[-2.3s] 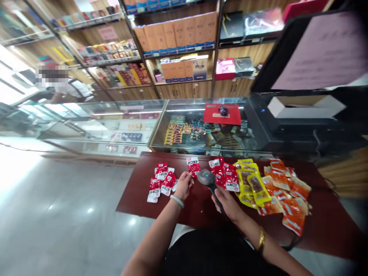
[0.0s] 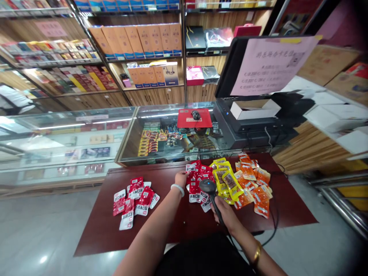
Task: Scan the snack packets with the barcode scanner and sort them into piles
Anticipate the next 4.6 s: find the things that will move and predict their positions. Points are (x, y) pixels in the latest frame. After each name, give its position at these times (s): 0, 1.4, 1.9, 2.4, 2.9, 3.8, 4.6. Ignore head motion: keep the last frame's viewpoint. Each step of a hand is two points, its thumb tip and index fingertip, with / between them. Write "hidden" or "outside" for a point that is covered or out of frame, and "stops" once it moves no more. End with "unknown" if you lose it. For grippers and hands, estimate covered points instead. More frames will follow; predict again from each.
black barcode scanner: (209, 189) (151, 200) (200, 193) (210, 197) (186, 197) (159, 198) (226, 195)
red and white snack packet: (191, 169) (122, 200) hidden hidden hidden hidden hidden
red and white snack packet: hidden hidden (191, 199) (192, 195) (180, 200) (135, 199) hidden
left hand: (193, 171)/(190, 174) (121, 204)/(116, 204) (184, 200)/(186, 200) (196, 201)/(186, 194) (183, 205)/(176, 202) (145, 203)/(139, 196) (213, 186)/(206, 180)
right hand: (215, 196)/(215, 205) (155, 206)/(157, 205) (205, 200)/(207, 207) (217, 207)/(216, 213) (193, 204)/(193, 210) (164, 204)/(163, 206) (233, 204)/(233, 213)

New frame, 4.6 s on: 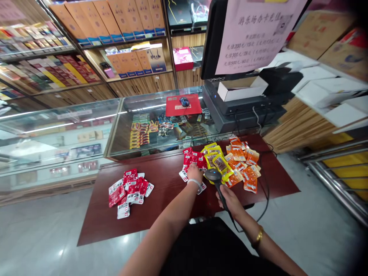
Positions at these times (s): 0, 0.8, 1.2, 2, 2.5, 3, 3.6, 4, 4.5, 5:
black barcode scanner: (214, 177) (148, 185) (126, 199) (201, 180) (197, 177) (146, 187) (143, 188) (165, 182) (201, 179) (178, 176)
red and white snack packet: (194, 165) (153, 187) (125, 197) hidden hidden hidden hidden hidden hidden hidden
red and white snack packet: hidden hidden hidden (186, 172) (187, 180) (157, 186) (117, 193) hidden hidden hidden
red and white snack packet: hidden hidden hidden hidden hidden hidden hidden hidden (188, 175) (172, 181)
left hand: (204, 171)/(197, 166) (157, 190)/(150, 191) (129, 203)/(123, 205) (197, 181)/(191, 171) (187, 180)/(182, 176) unknown
right hand: (220, 185)/(221, 193) (155, 191)/(156, 194) (131, 203)/(134, 204) (206, 188)/(205, 192) (203, 183)/(204, 190) (152, 191)/(155, 193) (147, 192)/(150, 192) (172, 188)/(172, 191) (206, 185)/(208, 192) (184, 182)/(185, 186)

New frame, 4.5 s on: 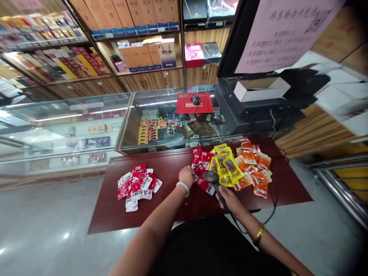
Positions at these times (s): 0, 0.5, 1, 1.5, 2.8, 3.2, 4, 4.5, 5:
black barcode scanner: (212, 179) (190, 174) (154, 178) (153, 180) (218, 184) (191, 183) (138, 187) (140, 189) (191, 177)
red and white snack packet: (196, 173) (180, 178) (150, 182) (134, 189) hidden hidden hidden hidden hidden
red and white snack packet: (206, 186) (206, 186) (206, 186) (206, 186) (199, 189) (177, 180) (133, 185) (127, 192) hidden
left hand: (195, 176)/(192, 171) (181, 181)/(180, 183) (151, 185)/(151, 190) (141, 190)/(132, 186) (200, 187)/(198, 183) (173, 176)/(172, 180) (131, 185)/(132, 190) (132, 192)/(123, 192) (164, 176)/(160, 172)
right hand: (218, 186)/(218, 193) (196, 181)/(195, 185) (160, 182)/(162, 186) (157, 185)/(157, 184) (225, 191)/(220, 192) (198, 188)/(195, 188) (142, 190)/(148, 193) (145, 193)/(149, 194) (196, 183)/(194, 186)

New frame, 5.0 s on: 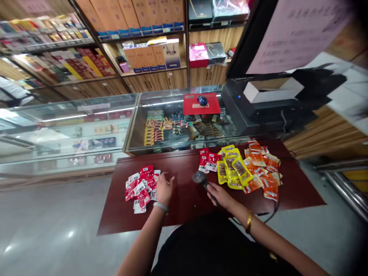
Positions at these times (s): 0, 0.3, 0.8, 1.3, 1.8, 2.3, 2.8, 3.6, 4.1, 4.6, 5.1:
black barcode scanner: (201, 179) (222, 173) (233, 170) (200, 174) (169, 188) (177, 177) (211, 171) (203, 168) (168, 178) (179, 174) (226, 172)
red and white snack packet: (204, 165) (204, 165) (205, 155) (193, 179) (165, 180) (155, 166) (162, 165) stops
red and white snack packet: hidden hidden hidden hidden hidden (198, 168) (203, 161) (193, 171) (153, 181) (151, 176) hidden
left hand: (173, 177)/(168, 173) (210, 167)/(205, 162) (213, 167)/(208, 163) (192, 180)/(187, 178) (160, 185)/(157, 181) (153, 169)/(153, 165) (203, 165)/(196, 162) (195, 173)/(188, 170) (163, 181)/(155, 180) (167, 174)/(162, 169) (213, 164)/(209, 160)
right hand: (207, 185)/(205, 188) (228, 181)/(226, 186) (239, 177)/(235, 183) (207, 180)/(205, 184) (175, 194)/(176, 194) (182, 184)/(181, 184) (217, 179)/(216, 184) (210, 175)/(207, 177) (174, 182)/(174, 182) (184, 179)/(183, 179) (232, 180)/(231, 186)

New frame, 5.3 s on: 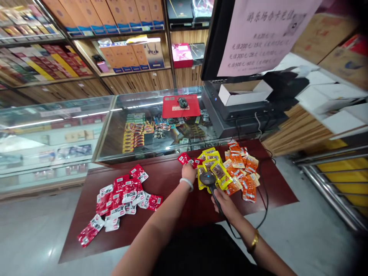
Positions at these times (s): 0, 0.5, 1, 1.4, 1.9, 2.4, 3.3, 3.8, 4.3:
black barcode scanner: (209, 180) (194, 182) (149, 192) (127, 202) (156, 187) (200, 176) (164, 192) (132, 203) (139, 195)
red and white snack packet: (194, 164) (185, 178) (153, 195) (106, 204) hidden hidden hidden hidden hidden
red and white snack packet: (185, 159) (185, 159) (185, 159) (185, 159) (185, 159) (186, 161) (154, 182) (118, 194) hidden
left hand: (196, 169)/(192, 167) (182, 177)/(180, 177) (149, 196)/(148, 195) (116, 203)/(114, 204) (153, 186)/(153, 181) (189, 165)/(189, 158) (149, 179)/(149, 184) (115, 195)/(114, 203) unknown
right hand: (213, 189)/(212, 195) (200, 190)/(200, 195) (154, 199)/(156, 200) (132, 208)/(135, 207) (160, 194)/(162, 193) (205, 185)/(204, 191) (171, 199)/(171, 198) (136, 211)/(140, 207) (143, 204)/(147, 207)

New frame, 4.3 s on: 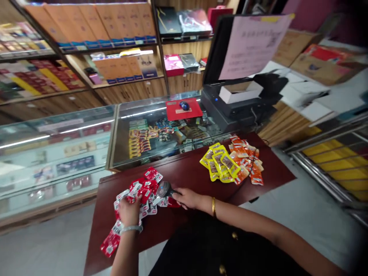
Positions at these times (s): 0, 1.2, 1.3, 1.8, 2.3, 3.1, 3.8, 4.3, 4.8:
black barcode scanner: (166, 189) (248, 162) (248, 162) (231, 170) (208, 169) (216, 163) (230, 164) (200, 174) (204, 177)
yellow snack packet: hidden hidden (221, 159) (212, 176) (192, 177) (175, 169) stops
yellow snack packet: hidden hidden hidden hidden hidden hidden (224, 159) (195, 182) (192, 179)
right hand: (172, 196)/(173, 200) (259, 168)/(253, 175) (259, 168)/(253, 175) (241, 175)/(237, 181) (218, 173)/(217, 179) (224, 167)/(222, 175) (239, 169)/(236, 177) (209, 177)/(207, 183) (213, 181)/(211, 187)

